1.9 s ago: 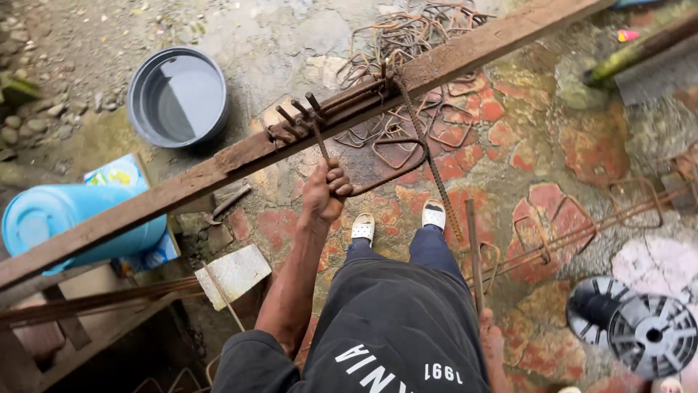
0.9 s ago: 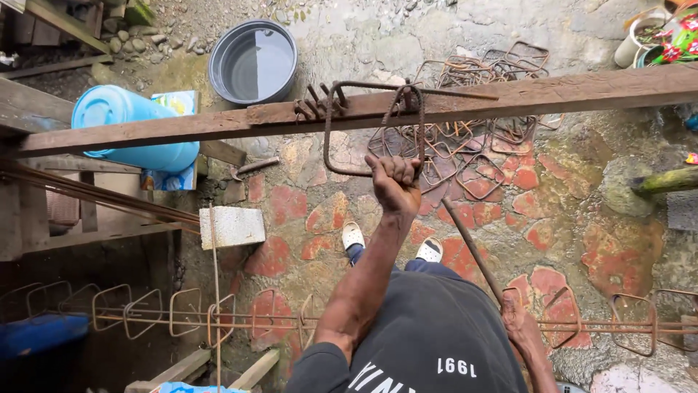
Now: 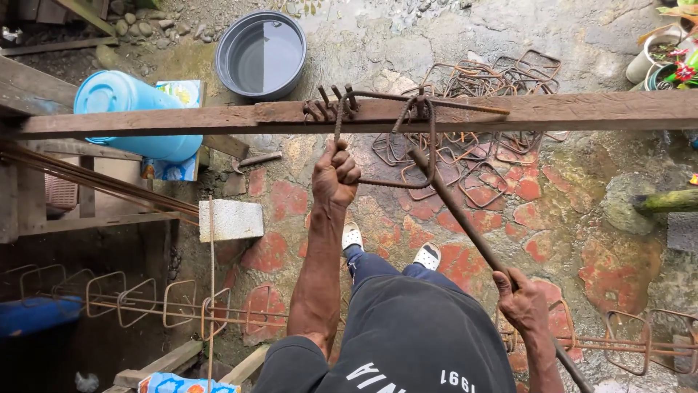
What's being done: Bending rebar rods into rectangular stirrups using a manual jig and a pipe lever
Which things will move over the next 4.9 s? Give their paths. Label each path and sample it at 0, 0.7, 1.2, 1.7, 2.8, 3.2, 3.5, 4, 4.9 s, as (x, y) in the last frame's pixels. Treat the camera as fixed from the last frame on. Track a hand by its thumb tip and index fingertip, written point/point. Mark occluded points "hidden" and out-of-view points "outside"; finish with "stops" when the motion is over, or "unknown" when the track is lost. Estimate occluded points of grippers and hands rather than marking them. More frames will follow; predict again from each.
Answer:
bent rebar stirrup: (432, 142) (431, 132) (424, 138) (417, 141) (417, 139) (422, 133) (424, 134) (417, 137) (417, 137)
steel pipe lever: (491, 262) (493, 260) (505, 263) (526, 248) (427, 224) (429, 209) (429, 215) (493, 219) (474, 275)
left hand: (329, 140)/(342, 144) (331, 142)/(338, 144) (338, 152)/(348, 158) (341, 153)/(351, 159) (342, 153)/(352, 161) (341, 154)/(352, 162) (340, 152)/(350, 161) (317, 159)/(352, 152) (308, 260)/(305, 272)
right hand: (498, 278)/(499, 271) (492, 274)/(497, 270) (502, 276)/(511, 298) (526, 293)/(544, 272) (410, 212)/(416, 203) (416, 204)/(420, 192) (414, 205)/(418, 190) (494, 262)/(476, 263) (478, 288)/(464, 306)

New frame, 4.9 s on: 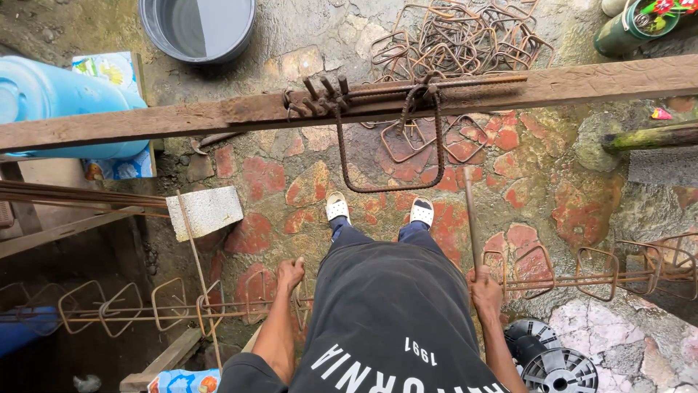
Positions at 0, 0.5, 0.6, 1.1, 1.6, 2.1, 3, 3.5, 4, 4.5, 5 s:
bent rebar stirrup: (440, 135) (440, 135) (440, 135) (440, 135) (440, 135) (440, 135) (440, 135) (440, 135) (455, 149) stops
steel pipe lever: (477, 251) (464, 274) (464, 275) (459, 281) (454, 274) (442, 283) (468, 292) (572, 255) (649, 212) (677, 176) (696, 135)
left hand: (306, 254)/(305, 266) (315, 233)/(313, 243) (312, 241)/(311, 248) (307, 238)/(308, 249) (306, 237)/(305, 242) (307, 214)/(306, 227) (293, 212)/(284, 227) (327, 168)/(345, 171) (343, 164)/(355, 155) stops
right hand: (483, 265)/(469, 281) (456, 279)/(460, 288) (458, 284)/(462, 291) (456, 289)/(456, 292) (453, 280)/(450, 284) (445, 294)/(444, 295) (458, 303)/(475, 296) (568, 272)/(585, 256) (648, 226)/(656, 202) (684, 194)/(686, 167) outside

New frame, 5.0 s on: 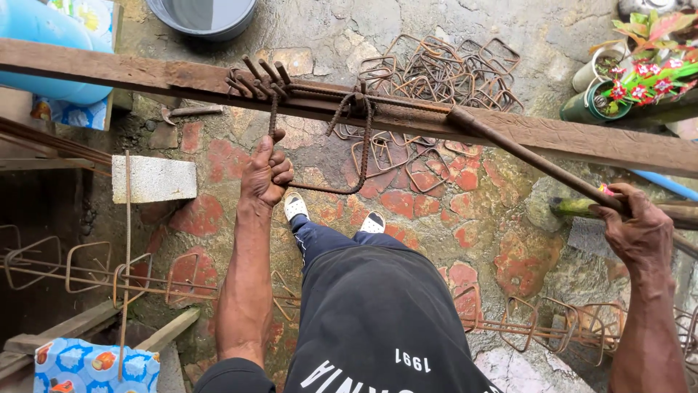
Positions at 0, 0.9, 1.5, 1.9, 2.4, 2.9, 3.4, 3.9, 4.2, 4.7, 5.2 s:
steel pipe lever: (589, 191) (573, 132) (544, 127) (539, 130) (539, 127) (540, 126) (539, 128) (525, 121) (522, 120) (535, 124) (537, 130)
right hand: (593, 206)/(610, 186) (586, 140)/(596, 126) (552, 128)/(554, 121) (558, 135)/(558, 126) (569, 137)/(563, 127) (560, 126)/(557, 121) (557, 126)/(556, 123) (555, 120)/(555, 119) (554, 122)/(554, 120) (558, 124)/(560, 122) (557, 128)/(549, 127)

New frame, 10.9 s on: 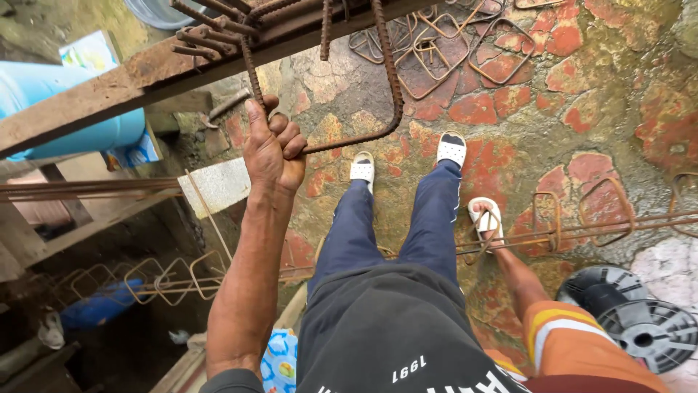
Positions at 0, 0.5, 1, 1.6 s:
bent rebar stirrup: (388, 60) (392, 56) (359, 93) (361, 87)
steel pipe lever: hidden hidden (602, 192) (477, 230)
left hand: (249, 102)/(274, 100) (246, 94)/(269, 95) (236, 75)/(258, 93) (247, 78)/(268, 96)

